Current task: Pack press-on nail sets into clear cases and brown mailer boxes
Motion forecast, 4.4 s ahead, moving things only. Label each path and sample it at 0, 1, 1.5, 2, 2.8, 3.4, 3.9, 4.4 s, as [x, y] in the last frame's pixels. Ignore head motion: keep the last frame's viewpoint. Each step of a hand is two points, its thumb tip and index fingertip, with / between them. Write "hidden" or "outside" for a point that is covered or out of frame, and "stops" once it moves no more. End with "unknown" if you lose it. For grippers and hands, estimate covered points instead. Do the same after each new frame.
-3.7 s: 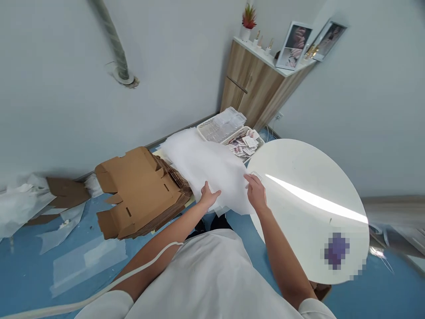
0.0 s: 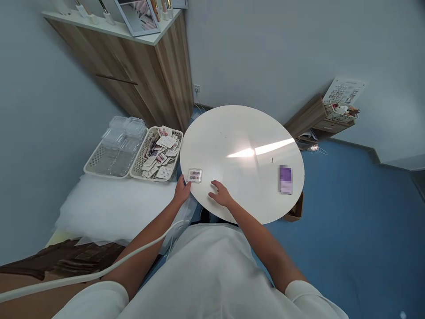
clear case of press-on nails: [195, 175] [235, 191] [241, 194] [238, 199] [238, 199] [238, 199] [237, 205] [236, 210]
left hand: [190, 182]/[184, 173] [227, 198]/[229, 190] [236, 204]/[236, 194] [234, 215]/[234, 206] [225, 218]/[229, 218] [224, 203]/[223, 197] [229, 211]/[236, 208] [231, 218]/[234, 211]
right hand: [209, 194]/[211, 182] [240, 207]/[241, 195] [248, 212]/[245, 199] [247, 217]/[244, 212] [250, 224]/[247, 221] [251, 208]/[250, 206] [244, 214]/[240, 208] [239, 220]/[240, 214]

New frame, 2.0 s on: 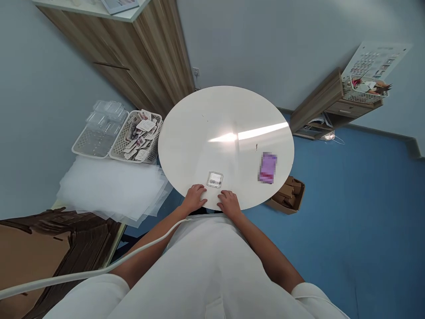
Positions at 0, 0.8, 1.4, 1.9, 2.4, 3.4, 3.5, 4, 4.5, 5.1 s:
white foam wrapping sheet: [218, 168] [217, 171] [217, 169] [217, 168] [215, 173] [212, 182] [213, 182] [212, 180] [211, 183] [213, 176]
clear case of press-on nails: [214, 179] [214, 179] [214, 179] [209, 190] [207, 195] [209, 190] [209, 190] hidden hidden hidden
left hand: [205, 200]/[207, 192] [194, 202]/[198, 202] [196, 188]/[197, 182] [199, 196]/[206, 194] [199, 203]/[204, 197] [197, 181]/[197, 183] [196, 180]/[196, 183] [199, 198]/[207, 188] [201, 196]/[205, 192] [196, 175]/[195, 176]
right hand: [219, 204]/[218, 199] [220, 210]/[218, 207] [224, 195]/[224, 193] [215, 200]/[212, 195] [208, 206]/[210, 199] [221, 188]/[220, 186] [224, 188]/[224, 186] [208, 202]/[209, 191] [210, 200]/[211, 193] [226, 185]/[226, 181]

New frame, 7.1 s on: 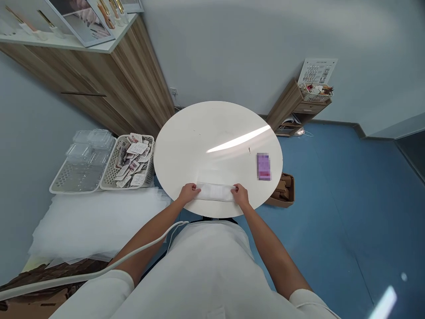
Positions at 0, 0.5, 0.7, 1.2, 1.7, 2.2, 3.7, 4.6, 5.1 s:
white foam wrapping sheet: [216, 190] [216, 190] [216, 191] [214, 188] [210, 187] [206, 190] [214, 185] [212, 199] [215, 193]
left hand: [199, 191]/[197, 191] [214, 209]/[221, 196] [215, 212]/[222, 196] [216, 215]/[222, 195] [211, 212]/[220, 197] [199, 200]/[194, 188] [213, 195]/[215, 192] [204, 207]/[213, 198] [208, 195]/[208, 191]
right hand: [233, 190]/[233, 186] [228, 194]/[238, 186] [227, 191]/[233, 186] [229, 190]/[230, 190] [223, 194]/[219, 188] [218, 199]/[215, 186] [216, 195]/[218, 184] [218, 211]/[211, 199] [219, 195]/[220, 195]

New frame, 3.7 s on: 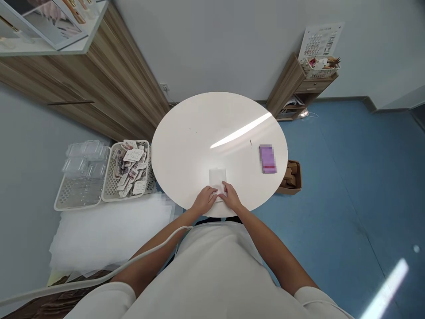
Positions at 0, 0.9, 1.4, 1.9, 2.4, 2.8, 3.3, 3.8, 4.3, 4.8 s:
white foam wrapping sheet: [217, 184] [217, 198] [220, 191] [220, 190] [218, 189] [212, 187] [176, 177] [170, 170] stops
left hand: [217, 195]/[219, 192] [209, 207]/[217, 197] [212, 195]/[212, 190] [212, 193]/[210, 192] [206, 195]/[204, 192] [207, 201]/[205, 190] [177, 191]/[171, 182] [170, 186]/[165, 176] [165, 189]/[161, 182] [162, 223]/[158, 216]
right hand: [220, 194]/[221, 182] [224, 210]/[216, 199] [223, 194]/[224, 194] [224, 193]/[222, 191] [226, 205]/[229, 192] [214, 205]/[218, 188] [176, 189]/[180, 176] [168, 181]/[174, 169] [179, 182]/[183, 170] [191, 201]/[190, 195]

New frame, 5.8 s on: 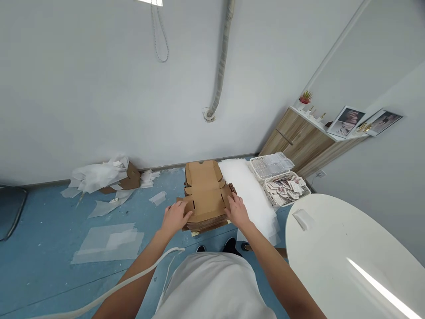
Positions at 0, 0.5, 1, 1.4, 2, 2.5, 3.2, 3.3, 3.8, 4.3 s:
brown cardboard mailer box: [205, 191] [205, 189] [206, 188] [206, 187] [207, 189] [227, 200] [334, 264] [352, 279] [354, 309] [349, 299]
left hand: [192, 211]/[190, 203] [208, 211]/[202, 199] [209, 211]/[209, 213] [207, 207]/[206, 213] [209, 214]/[210, 218] [205, 206]/[188, 188] [301, 249]/[297, 241] [313, 259]/[309, 253] [332, 282]/[329, 267] [320, 266]/[318, 257]
right hand: [228, 210]/[227, 197] [225, 199]/[225, 196] [233, 190]/[232, 186] [214, 221]/[213, 215] [230, 196]/[230, 190] [259, 211]/[259, 201] outside/[383, 318] outside outside outside

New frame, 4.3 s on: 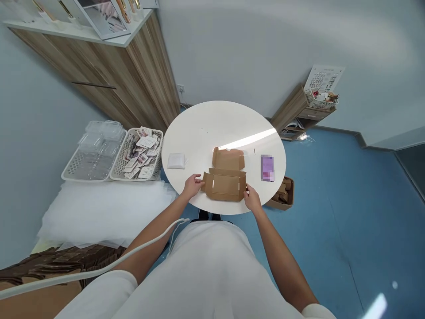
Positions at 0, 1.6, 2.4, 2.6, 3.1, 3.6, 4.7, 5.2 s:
brown cardboard mailer box: [226, 177] [228, 164] [220, 179] [219, 182] [218, 186] stops
left hand: [204, 183]/[201, 176] [218, 185]/[220, 163] [209, 201]/[213, 177] [200, 198]/[188, 180] [195, 194]/[197, 189] [195, 193]/[198, 187] [199, 195]/[197, 191] [203, 209]/[205, 181]

